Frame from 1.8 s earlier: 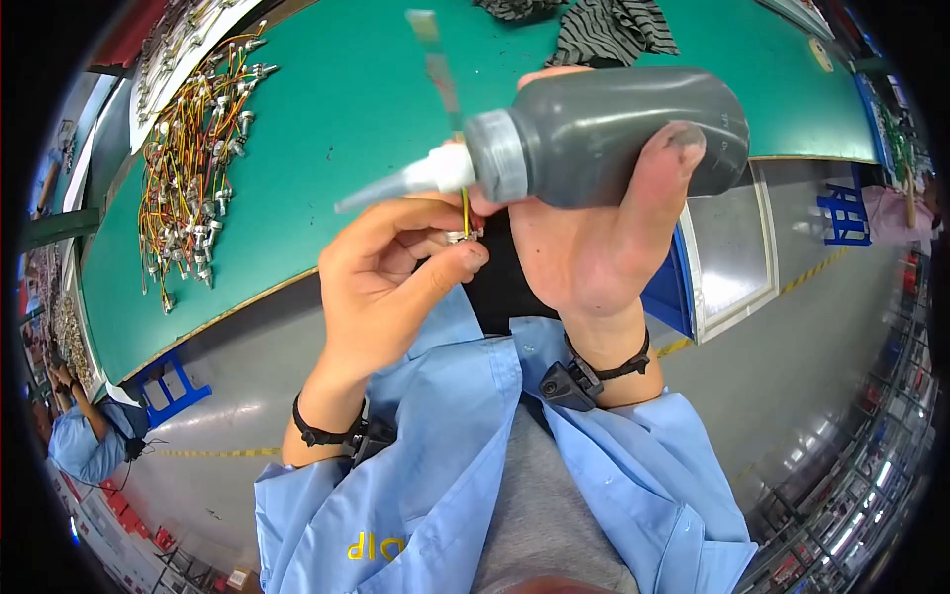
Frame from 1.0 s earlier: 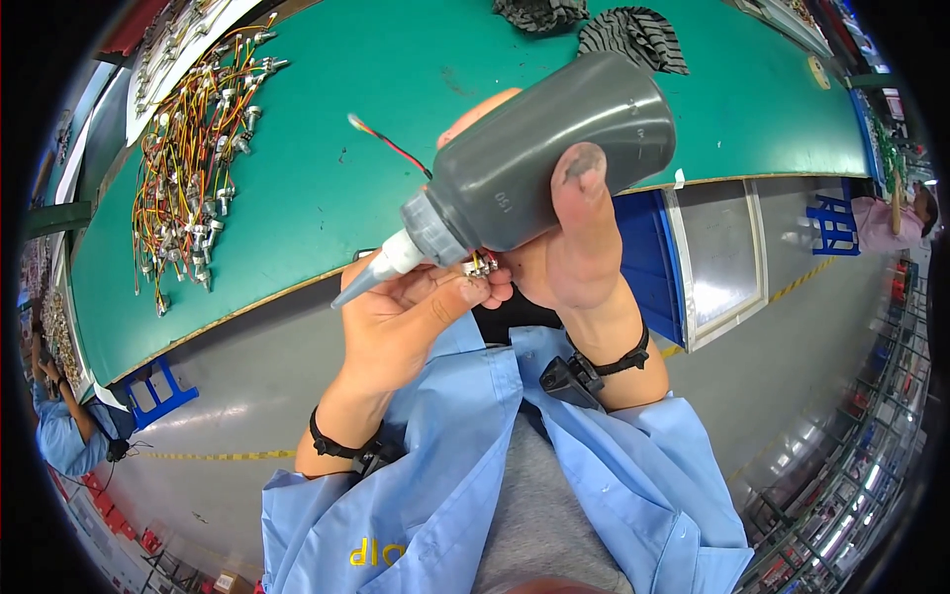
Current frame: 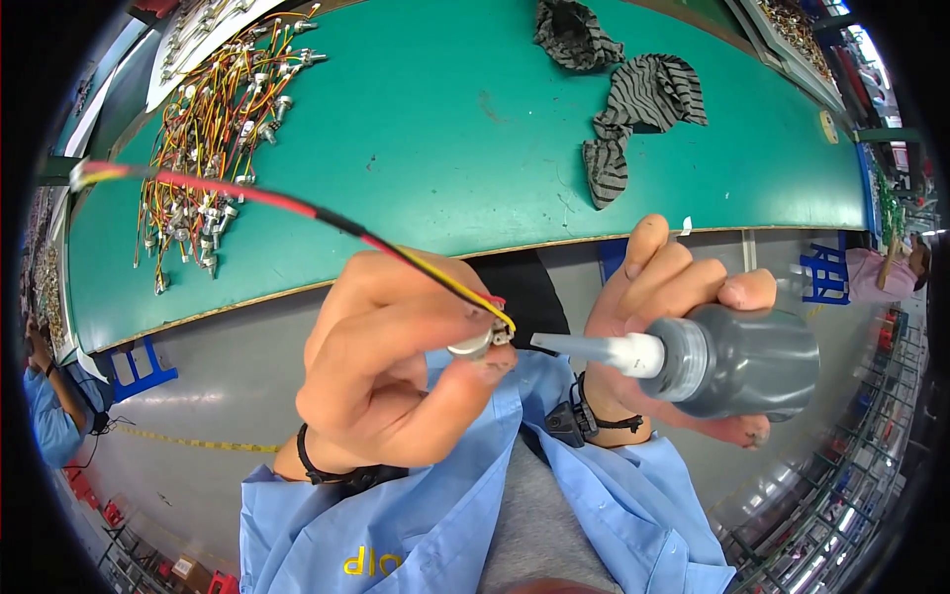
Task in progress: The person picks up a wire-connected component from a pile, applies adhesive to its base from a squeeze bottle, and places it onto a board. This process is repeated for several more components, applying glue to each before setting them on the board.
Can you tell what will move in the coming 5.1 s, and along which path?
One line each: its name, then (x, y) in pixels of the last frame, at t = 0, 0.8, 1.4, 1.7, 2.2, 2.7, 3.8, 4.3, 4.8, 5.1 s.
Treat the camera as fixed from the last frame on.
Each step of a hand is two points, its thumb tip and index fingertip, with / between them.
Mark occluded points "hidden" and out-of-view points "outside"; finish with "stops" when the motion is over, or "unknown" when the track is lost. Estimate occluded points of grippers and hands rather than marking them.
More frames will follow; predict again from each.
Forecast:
dark squeeze glue bottle: (712, 361) (718, 356) (721, 357) (717, 354) (708, 354) (707, 352) (704, 352) (708, 346) stops
metal component with red and yellow wires: (378, 245) (408, 286) (415, 256) (430, 207) (453, 197) (457, 212) (486, 221) (518, 219) (528, 227) (533, 231)
left hand: (499, 344)/(476, 310) (527, 364)/(501, 340) (534, 368)/(515, 335) (524, 369)/(502, 324) (514, 380)/(491, 322) (486, 373)/(484, 302) (464, 386)/(486, 301) (453, 368)/(493, 251) (458, 362)/(502, 256) (457, 368)/(506, 264)
right hand: (757, 463)/(745, 286) (769, 451)/(736, 298) (772, 444)/(737, 301) (771, 437)/(732, 292) (765, 430)/(727, 287) (732, 452)/(720, 288) (739, 399)/(692, 306) (721, 397)/(687, 283) (738, 417)/(699, 268) (738, 417)/(698, 273)

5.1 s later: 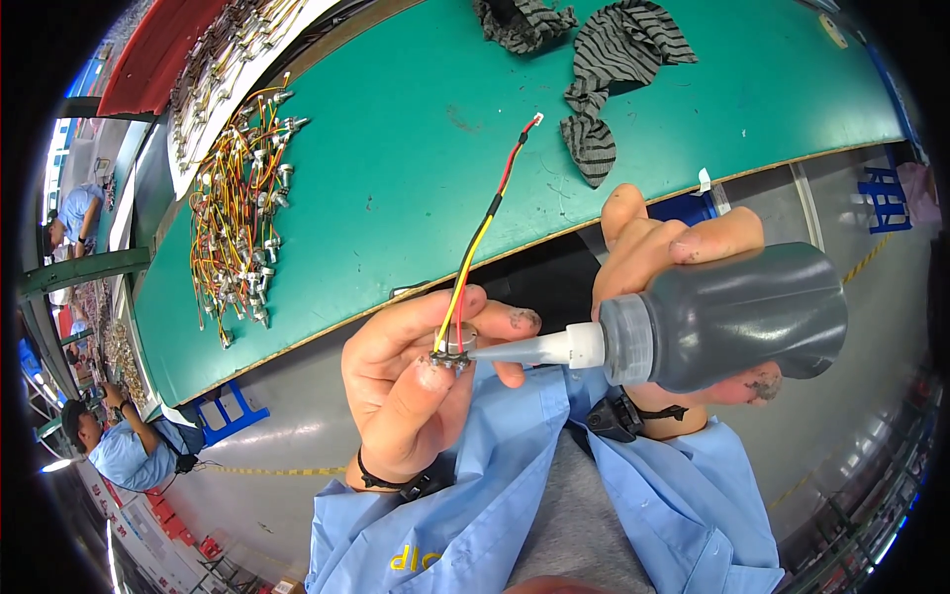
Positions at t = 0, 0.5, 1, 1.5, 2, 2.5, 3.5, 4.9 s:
dark squeeze glue bottle: (701, 322) (706, 319) (714, 263) (744, 156) (749, 108) (768, 102) (733, 172) (637, 203)
metal component with red and yellow wires: (477, 241) (481, 241) (474, 213) (244, 49) outside outside hidden hidden
left hand: (424, 381)/(460, 279) (426, 378)/(466, 278) (442, 338)/(463, 256) (239, 122)/(243, 90) outside outside (271, 198)/(265, 187) (261, 215)/(270, 176)
right hand: (756, 407)/(674, 239) (773, 407)/(691, 252) (803, 327)/(687, 193) (807, 171)/(721, 129) (796, 112)/(737, 86) (792, 105)/(752, 83) (793, 176)/(722, 172) (705, 183)/(600, 190)

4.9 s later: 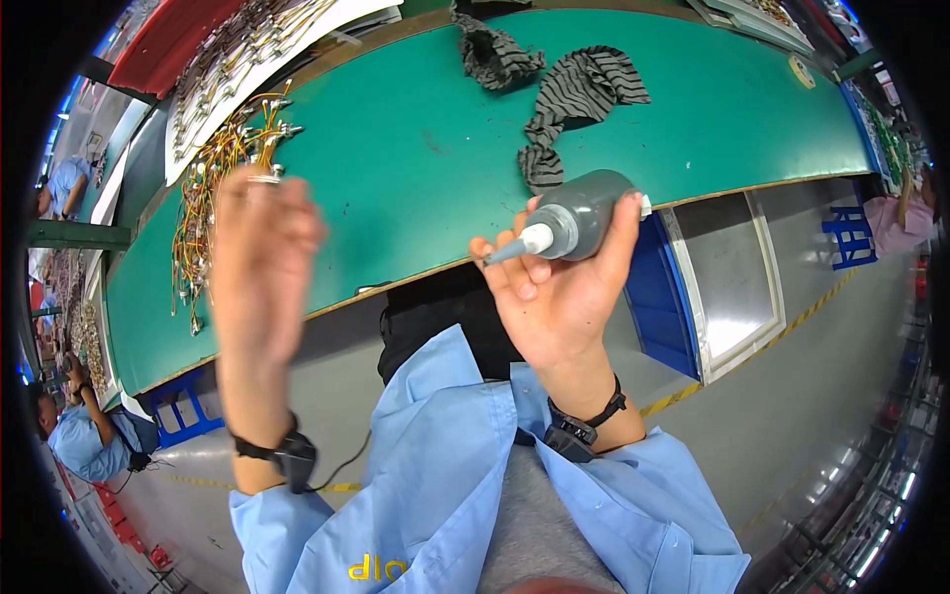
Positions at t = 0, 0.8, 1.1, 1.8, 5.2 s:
dark squeeze glue bottle: (573, 218) (651, 317) (639, 315) stops
metal component with red and yellow wires: hidden (427, 187) (436, 185) (441, 180) (486, 209)
left hand: (254, 200)/(265, 169) (444, 320)/(419, 275) (443, 322)/(413, 279) (449, 322)/(423, 280) (419, 332)/(457, 267)
right hand: (637, 202)/(540, 206) (739, 417)/(640, 245) (729, 410)/(625, 246) (723, 391)/(629, 249) (716, 404)/(638, 261)

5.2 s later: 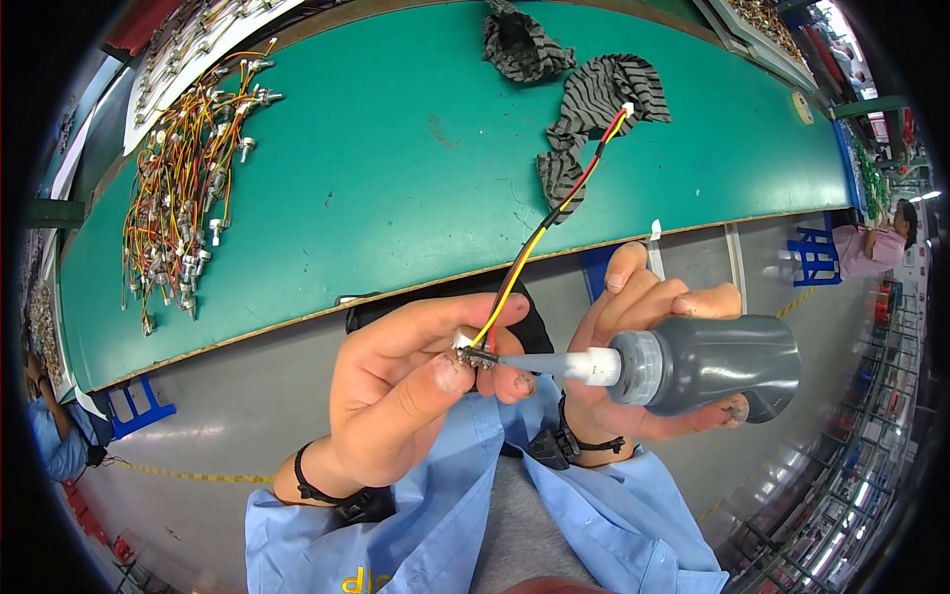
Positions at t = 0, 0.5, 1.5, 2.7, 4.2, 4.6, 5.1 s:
dark squeeze glue bottle: (683, 367) (685, 366) (679, 284) (654, 324) (701, 231) (661, 195) (717, 171)
metal component with red and yellow wires: (537, 235) (550, 238) (580, 236) (520, 196) (500, 44) (550, 76) outside
left hand: (448, 375)/(493, 297) (446, 372)/(508, 296) (462, 334)/(550, 295) (485, 354)/(521, 271) (508, 125)/(516, 95) (555, 147)/(559, 126) outside
right hand: (738, 451)/(689, 315) (739, 455)/(687, 313) (732, 285)/(652, 254) (725, 355)/(635, 273) (749, 246)/(687, 186) (711, 196)/(640, 167) (740, 165)/(690, 160)

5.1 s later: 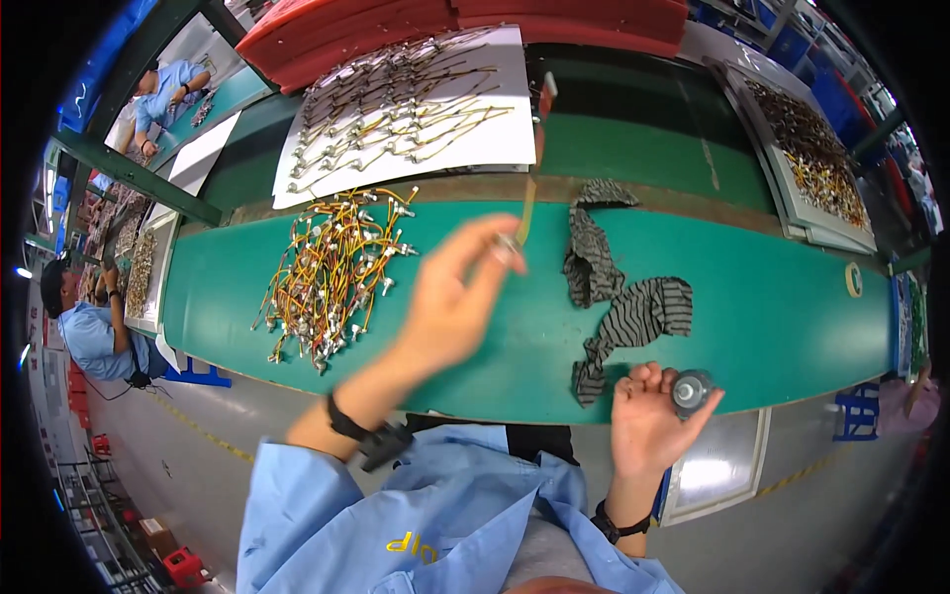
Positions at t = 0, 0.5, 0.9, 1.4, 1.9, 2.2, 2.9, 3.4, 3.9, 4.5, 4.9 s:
dark squeeze glue bottle: (692, 392) (733, 342) (737, 336) (736, 362) (697, 382) (690, 383) (653, 370) (673, 368) (686, 335) (674, 310) (666, 303)
metal component with red and yellow wires: (531, 178) (451, 36) (457, 42) hidden hidden hidden hidden hidden hidden hidden hidden
metal component with red and yellow wires: hidden hidden hidden hidden hidden (371, 269) (332, 360) (536, 268) (567, 220) (523, 236) (520, 238)
grey striped cloth: (620, 301) (620, 301) (620, 301) (620, 301) (620, 301) (620, 301) (620, 301) (620, 301) (620, 301) (596, 307) (598, 302)
left hand: (507, 253)/(519, 230) (425, 47)/(434, 40) (429, 58)/(439, 49) (380, 126)/(375, 117) (382, 296)/(381, 290) (377, 298)/(382, 289) (329, 385)/(327, 358) (514, 294)/(525, 281) (565, 287)/(561, 275) (584, 299)/(550, 289) (571, 297)/(537, 290)
right hand: (718, 386)/(669, 385) (759, 345)/(719, 330) (762, 339)/(723, 322) (762, 364)/(721, 354) (731, 383)/(681, 376) (727, 384)/(674, 377) (694, 372)/(641, 351) (708, 376)/(669, 348) (703, 335)/(684, 315) (681, 297)/(661, 299) (692, 292)/(658, 294)

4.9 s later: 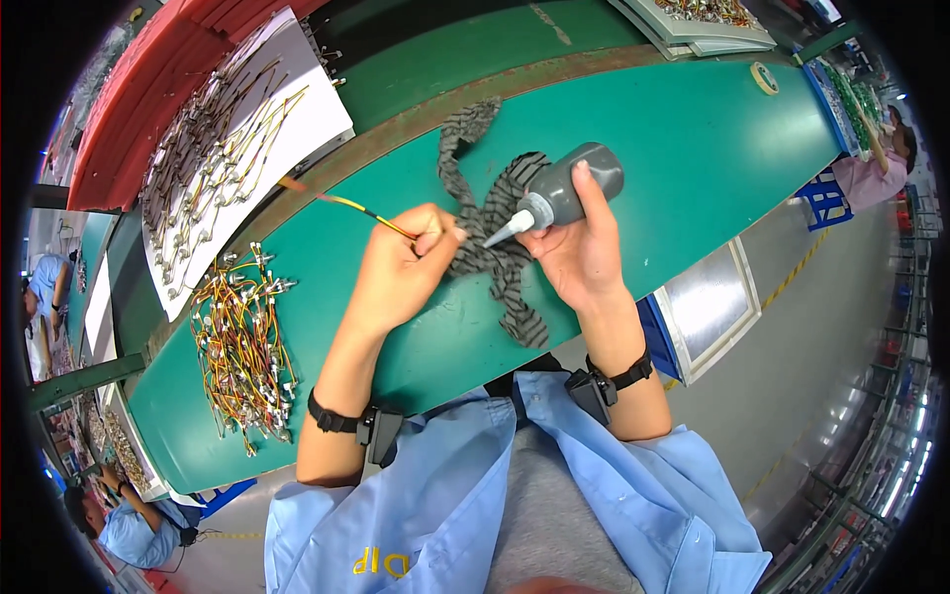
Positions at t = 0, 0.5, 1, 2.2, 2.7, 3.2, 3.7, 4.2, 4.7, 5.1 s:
dark squeeze glue bottle: (564, 190) (499, 340) (515, 358) (527, 435) (502, 421) (556, 445) stops
metal component with red and yellow wires: (367, 212) (402, 292) (463, 343) (399, 344) (408, 371) (388, 384) (393, 387) stops
left hand: (455, 239)/(414, 253) (406, 343)/(405, 334) (452, 414)/(456, 395) (418, 423)/(396, 400) (452, 420)/(435, 404) (443, 429)/(418, 429) (449, 432)/(427, 431) stops
right hand: (588, 164)/(549, 185) (561, 323)/(466, 304) (591, 334)/(465, 332) (583, 495)/(513, 396) (522, 475)/(502, 337) (601, 509)/(552, 411) (593, 504)/(549, 412) (596, 501)/(552, 412) (596, 502)/(556, 414) (596, 500)/(562, 411)

